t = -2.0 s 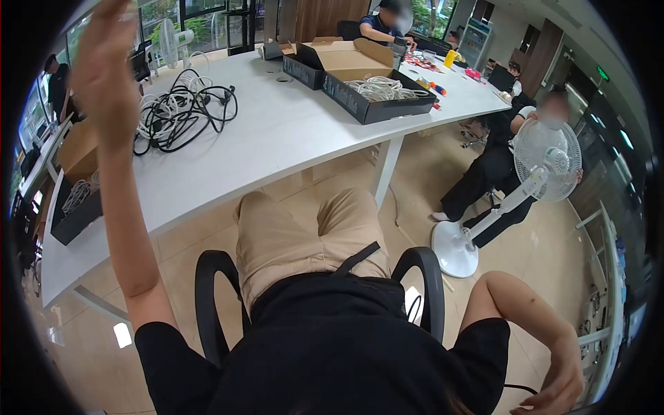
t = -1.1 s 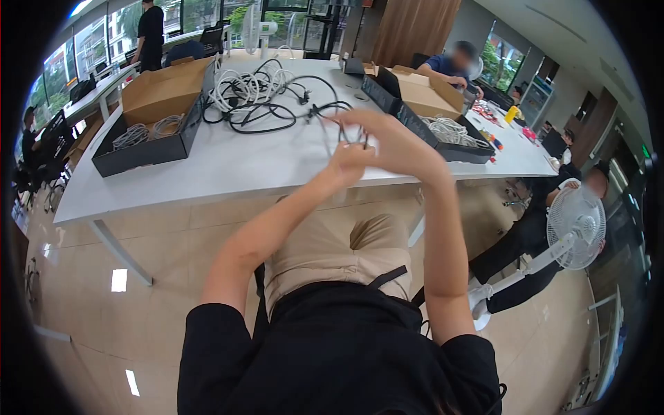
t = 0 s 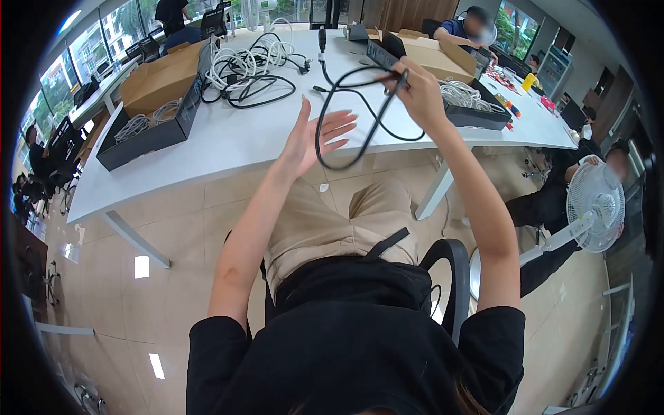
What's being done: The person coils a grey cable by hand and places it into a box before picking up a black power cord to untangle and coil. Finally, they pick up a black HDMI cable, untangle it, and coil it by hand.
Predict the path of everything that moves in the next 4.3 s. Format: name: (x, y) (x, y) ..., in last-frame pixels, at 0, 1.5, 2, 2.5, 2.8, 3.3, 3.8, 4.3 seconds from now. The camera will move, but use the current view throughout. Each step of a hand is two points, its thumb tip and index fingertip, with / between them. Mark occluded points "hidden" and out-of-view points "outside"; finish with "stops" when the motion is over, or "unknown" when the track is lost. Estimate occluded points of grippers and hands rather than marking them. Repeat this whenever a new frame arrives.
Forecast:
black HDMI cable: (361, 109) (461, 255) (439, 214) (466, 227) (451, 261) (475, 221) (475, 178) (456, 180)
left hand: (304, 98)/(348, 111) (436, 188)/(458, 184) (392, 114)/(410, 134) (355, 79)/(372, 99) (401, 102)/(415, 120) (453, 187)/(466, 204) (416, 144)/(423, 156) (428, 227)/(423, 242)
right hand: (383, 85)/(393, 78) (472, 233)/(480, 229) (482, 275)/(480, 260) (587, 351)/(583, 338) (559, 332)/(558, 324) (551, 162)/(549, 159) (526, 112)/(524, 117) (485, 99)/(481, 104)

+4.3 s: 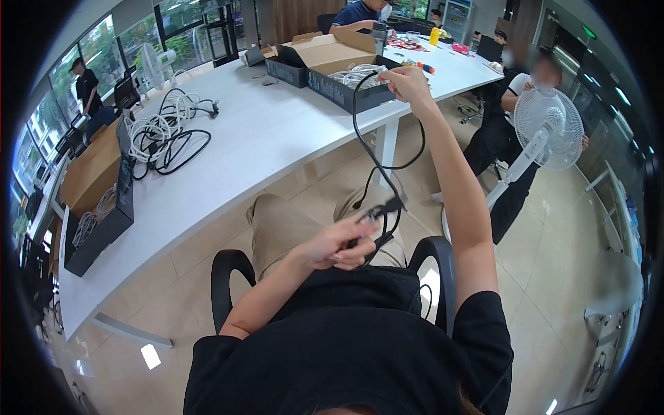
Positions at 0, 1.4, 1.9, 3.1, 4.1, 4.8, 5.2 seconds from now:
black HDMI cable: (382, 161) (302, 214) (327, 219) (304, 229) (308, 229) (342, 213) (371, 207)
left hand: (365, 219)/(366, 235) (226, 225)/(231, 241) (257, 280)/(267, 292) (304, 266)/(295, 248) (333, 220)/(327, 203) (346, 210)/(351, 212) (355, 186)/(374, 182)
right hand: (383, 73)/(381, 79) (299, 118)/(314, 125) (343, 120)/(328, 136) (296, 167)/(269, 203) (298, 188)/(290, 205) (344, 188)/(344, 187) (391, 186)/(396, 181)

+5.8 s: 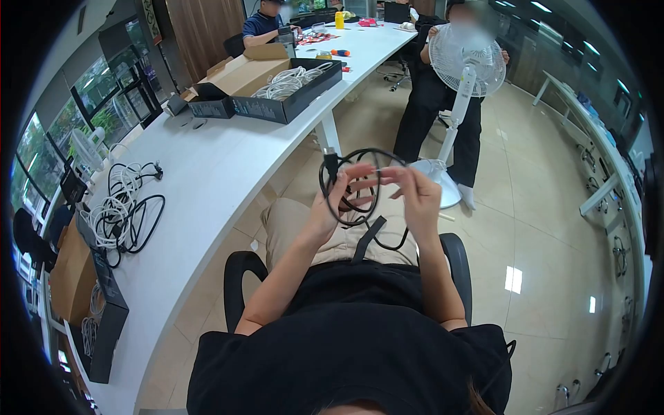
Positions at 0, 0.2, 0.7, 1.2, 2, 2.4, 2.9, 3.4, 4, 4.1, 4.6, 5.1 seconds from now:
black HDMI cable: (356, 190) (378, 189) (400, 186) (379, 176) (294, 143) (261, 186) (262, 210) (264, 254) (307, 227) (304, 232) (316, 263) (228, 317)
left hand: (337, 167)/(363, 165) (288, 154)/(311, 159) (341, 226)/(345, 235) (330, 204)/(335, 194) (288, 135)/(258, 103) (228, 165)/(250, 149) (185, 227)/(226, 203) (181, 283)/(218, 276) (290, 224)/(293, 214) (297, 223)/(291, 217) (284, 228)/(265, 212) (154, 301)/(172, 266)
right hand: (402, 170)/(390, 173) (464, 165)/(445, 173) (471, 130)/(453, 114) (446, 134)/(407, 137) (318, 180)/(330, 149) (306, 198)/(301, 196) (300, 251)/(296, 232) (281, 223)/(265, 180) (265, 206)/(257, 197) (262, 219)/(252, 207) (312, 289)/(280, 283) (286, 274)/(241, 243)

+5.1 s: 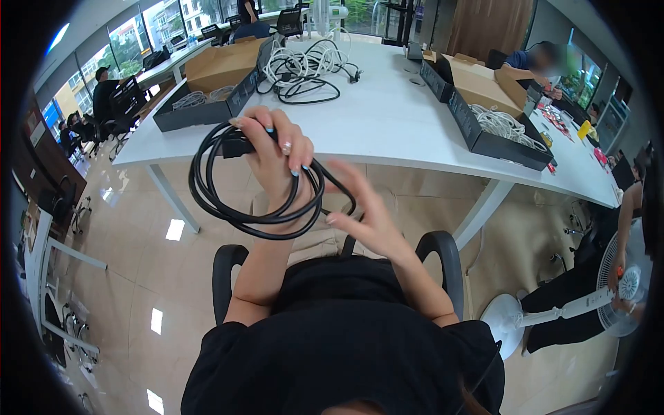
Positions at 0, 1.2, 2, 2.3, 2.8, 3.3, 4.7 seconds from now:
black HDMI cable: (257, 182) (371, 155) (387, 235) (400, 186) (399, 161) (374, 156) (370, 140)
left hand: (234, 120)/(270, 120) (404, 128)/(408, 130) (392, 280)/(404, 261) (402, 143)/(439, 203) (424, 116)/(445, 145) (391, 101)/(399, 105) (364, 129)/(344, 153)
right hand: (327, 218)/(331, 167) (380, 209)/(388, 201) (421, 230)/(452, 217) (465, 238)/(477, 227) (419, 228)/(431, 215) (376, 214)/(457, 201) (372, 146)/(379, 164)

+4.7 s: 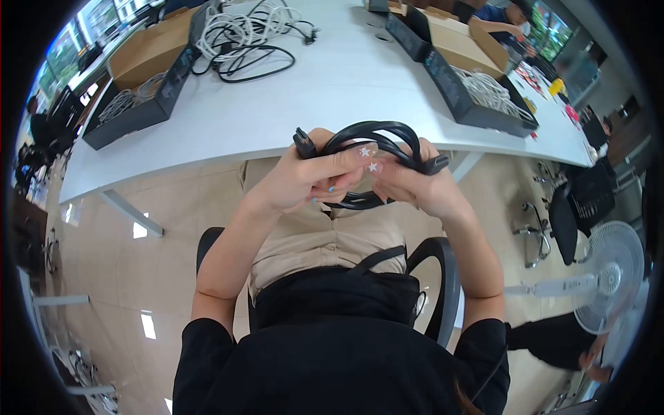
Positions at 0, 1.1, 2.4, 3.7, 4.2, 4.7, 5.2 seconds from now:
black HDMI cable: (371, 161) (324, 35) (342, 54) (170, 19) (169, 48) (175, 47) outside
black cardboard box of grey cables: (145, 83) (145, 83) (144, 71) (108, 101) (111, 93) (113, 81) (119, 72)
left hand: (367, 150)/(335, 187) (266, 62)/(281, 26) (171, 32)/(170, 25) (142, 71)/(122, 74) (153, 70)/(141, 72) (161, 72)/(146, 64) (159, 65)/(149, 50)
right hand: (373, 167)/(383, 190) (331, 36)/(334, 38) (338, 70)/(340, 54) (171, 25)/(168, 23) (174, 54)/(170, 44) (171, 55)/(173, 45) outside

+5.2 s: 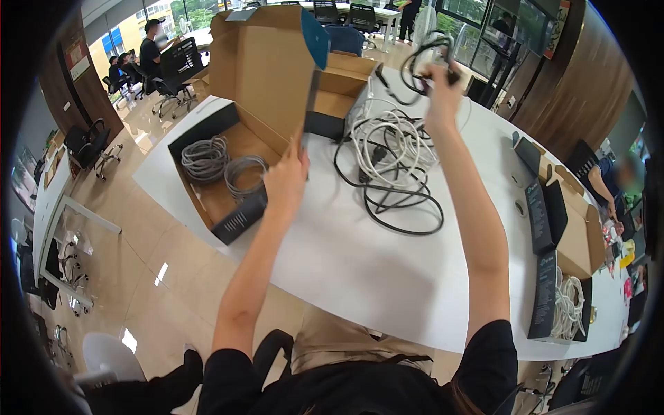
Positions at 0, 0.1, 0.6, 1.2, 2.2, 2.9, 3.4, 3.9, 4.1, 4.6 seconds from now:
black HDMI cable: (427, 65) (476, 100) (516, 227) (475, 249) (461, 212) (469, 219) (474, 228) (475, 243) (479, 252) (481, 246)
black cardboard box of grey cables: (249, 130) (249, 127) (275, 129) (312, 143) stops
left hand: (304, 154)/(296, 126) (305, 143)/(299, 115) (326, 127)/(318, 120) (471, 249)/(463, 246) (445, 220)/(453, 211) (443, 224)/(453, 205) (443, 234)/(454, 203) (451, 244)/(471, 213) (465, 265)/(490, 239) (467, 255)/(492, 241)
right hand: (432, 65)/(441, 55) (490, 102)/(491, 88) (536, 226)/(527, 209) (500, 235)/(483, 228) (521, 229)/(513, 226) (525, 237)/(530, 226) (528, 240)/(533, 233) (489, 267)/(489, 251) (480, 268)/(480, 249) (482, 257)/(484, 244)

